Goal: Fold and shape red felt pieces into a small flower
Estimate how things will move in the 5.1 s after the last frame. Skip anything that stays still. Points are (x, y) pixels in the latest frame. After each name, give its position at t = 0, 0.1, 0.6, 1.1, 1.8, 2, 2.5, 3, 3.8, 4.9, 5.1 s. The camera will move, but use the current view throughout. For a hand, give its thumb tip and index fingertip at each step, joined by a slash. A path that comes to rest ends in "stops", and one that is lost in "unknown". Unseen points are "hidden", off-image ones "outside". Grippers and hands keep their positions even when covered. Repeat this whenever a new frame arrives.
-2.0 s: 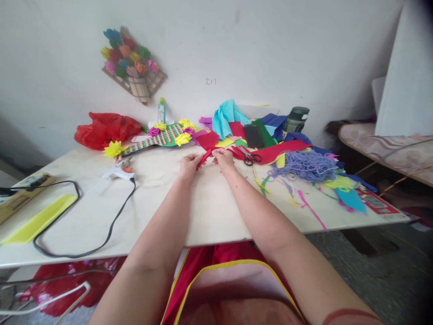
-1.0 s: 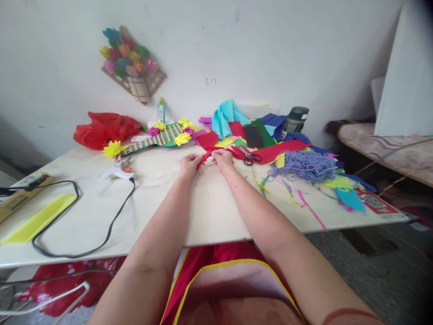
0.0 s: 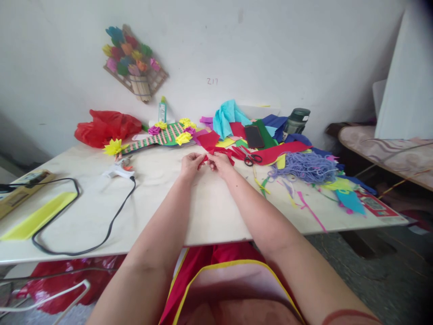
left hand: (206, 154)/(203, 159) (208, 154)/(204, 158) (209, 155)/(204, 163) (209, 155)/(205, 163) (207, 156)/(201, 163) (205, 155)/(199, 163) (201, 159)/(192, 166) (199, 156)/(194, 155) (206, 163)/(204, 157) (209, 164)/(207, 160) (206, 159)/(205, 162)
right hand: (205, 153)/(208, 157) (206, 153)/(210, 157) (208, 150)/(215, 158) (209, 148)/(213, 157) (209, 151)/(215, 157) (210, 155)/(215, 159) (209, 157)/(214, 163) (211, 157)/(214, 162) stops

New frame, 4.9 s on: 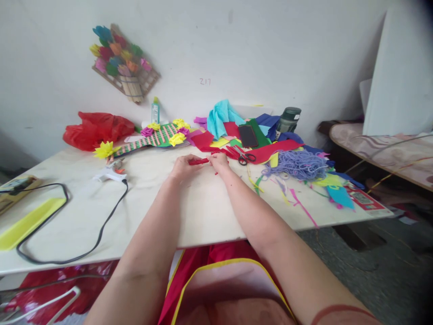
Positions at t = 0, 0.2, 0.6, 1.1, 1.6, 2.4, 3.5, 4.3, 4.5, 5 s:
red felt petal strip: (198, 162) (200, 162) (200, 163) (198, 166) (194, 169) (199, 163) hidden (176, 169) stops
red felt petal strip: hidden hidden hidden (220, 158) (220, 158) (220, 158) (217, 157) (195, 155) (195, 156) (199, 157)
left hand: (203, 164)/(201, 161) (200, 160)/(199, 162) (200, 164)/(198, 160) (198, 165)/(196, 159) (187, 157)/(188, 153) (197, 165)/(198, 162) (196, 158)/(196, 160) (198, 155)/(197, 155) stops
right hand: (207, 156)/(209, 163) (207, 157)/(209, 163) (206, 157)/(207, 163) (201, 163)/(196, 161) (200, 167)/(195, 167) (229, 155)/(228, 153) (224, 155)/(224, 158) (203, 155)/(204, 157) (223, 146)/(221, 148) (230, 155)/(226, 155)

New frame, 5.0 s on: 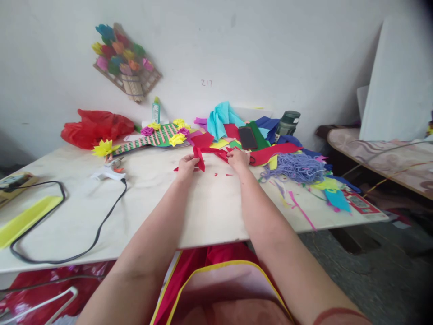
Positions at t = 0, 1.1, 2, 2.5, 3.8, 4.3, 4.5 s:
red felt petal strip: (222, 156) (219, 159) (210, 160) (209, 163) (212, 154) (206, 157) (205, 159)
right hand: (230, 157)/(226, 157) (221, 158)/(221, 160) (211, 157)/(212, 158) (207, 158)/(211, 163) (212, 155)/(214, 156) (207, 157)/(207, 151) (206, 159)/(204, 153)

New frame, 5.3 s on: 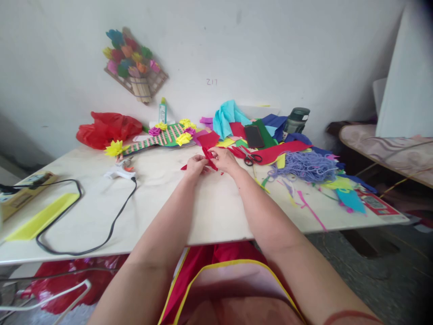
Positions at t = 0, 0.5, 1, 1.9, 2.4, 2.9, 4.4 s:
left hand: (210, 161)/(207, 160) (210, 162)/(208, 159) (209, 161)/(209, 158) (207, 155)/(207, 157) (208, 158)/(205, 157) (211, 157)/(206, 158) (201, 158)/(201, 154)

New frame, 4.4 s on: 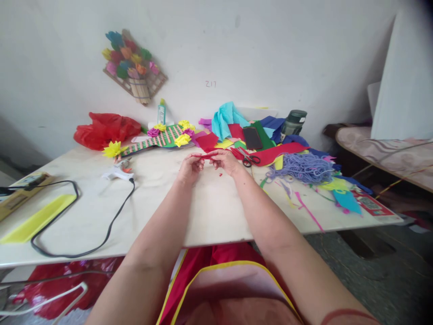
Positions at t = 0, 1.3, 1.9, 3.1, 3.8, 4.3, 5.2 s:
red felt petal strip: (206, 157) (210, 160) (213, 158) (214, 157) (212, 160) (213, 167) (219, 166)
red felt petal strip: (206, 157) (211, 160) (213, 158) (214, 157) (212, 160) (213, 167) (219, 166)
left hand: (199, 159)/(199, 155) (209, 159)/(207, 162) (210, 156)/(207, 159) (209, 158)/(203, 163) (204, 157)/(201, 163) (205, 166)/(203, 168) (220, 169)/(219, 171)
right hand: (212, 158)/(208, 155) (212, 157)/(211, 150) (208, 153)/(213, 159) (214, 150)/(222, 157) (215, 158)/(219, 163) (220, 164)/(221, 165) (220, 165)/(221, 166)

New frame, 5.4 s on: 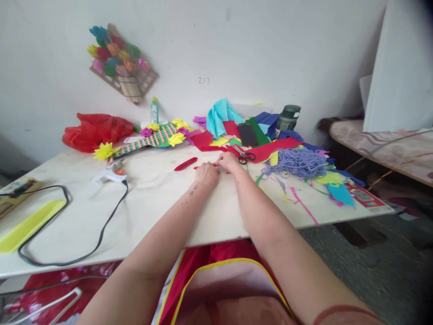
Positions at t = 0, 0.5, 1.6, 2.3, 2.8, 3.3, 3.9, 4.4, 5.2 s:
red felt petal strip: (214, 165) (212, 162) (206, 160) (206, 160) (206, 160) (206, 160) (206, 160) (206, 160) hidden
red felt petal strip: (214, 165) (212, 162) (206, 160) (206, 160) (206, 160) (206, 160) (206, 160) (206, 160) hidden
red felt petal strip: hidden hidden (227, 147) (206, 148) (192, 154) (195, 156) stops
left hand: (218, 168)/(214, 170) (223, 170)/(214, 162) (220, 167)/(214, 160) (204, 150)/(201, 150) (196, 154)/(194, 152) (194, 155)/(193, 151) (195, 154)/(193, 152) (195, 153)/(193, 154) (197, 155)/(194, 157)

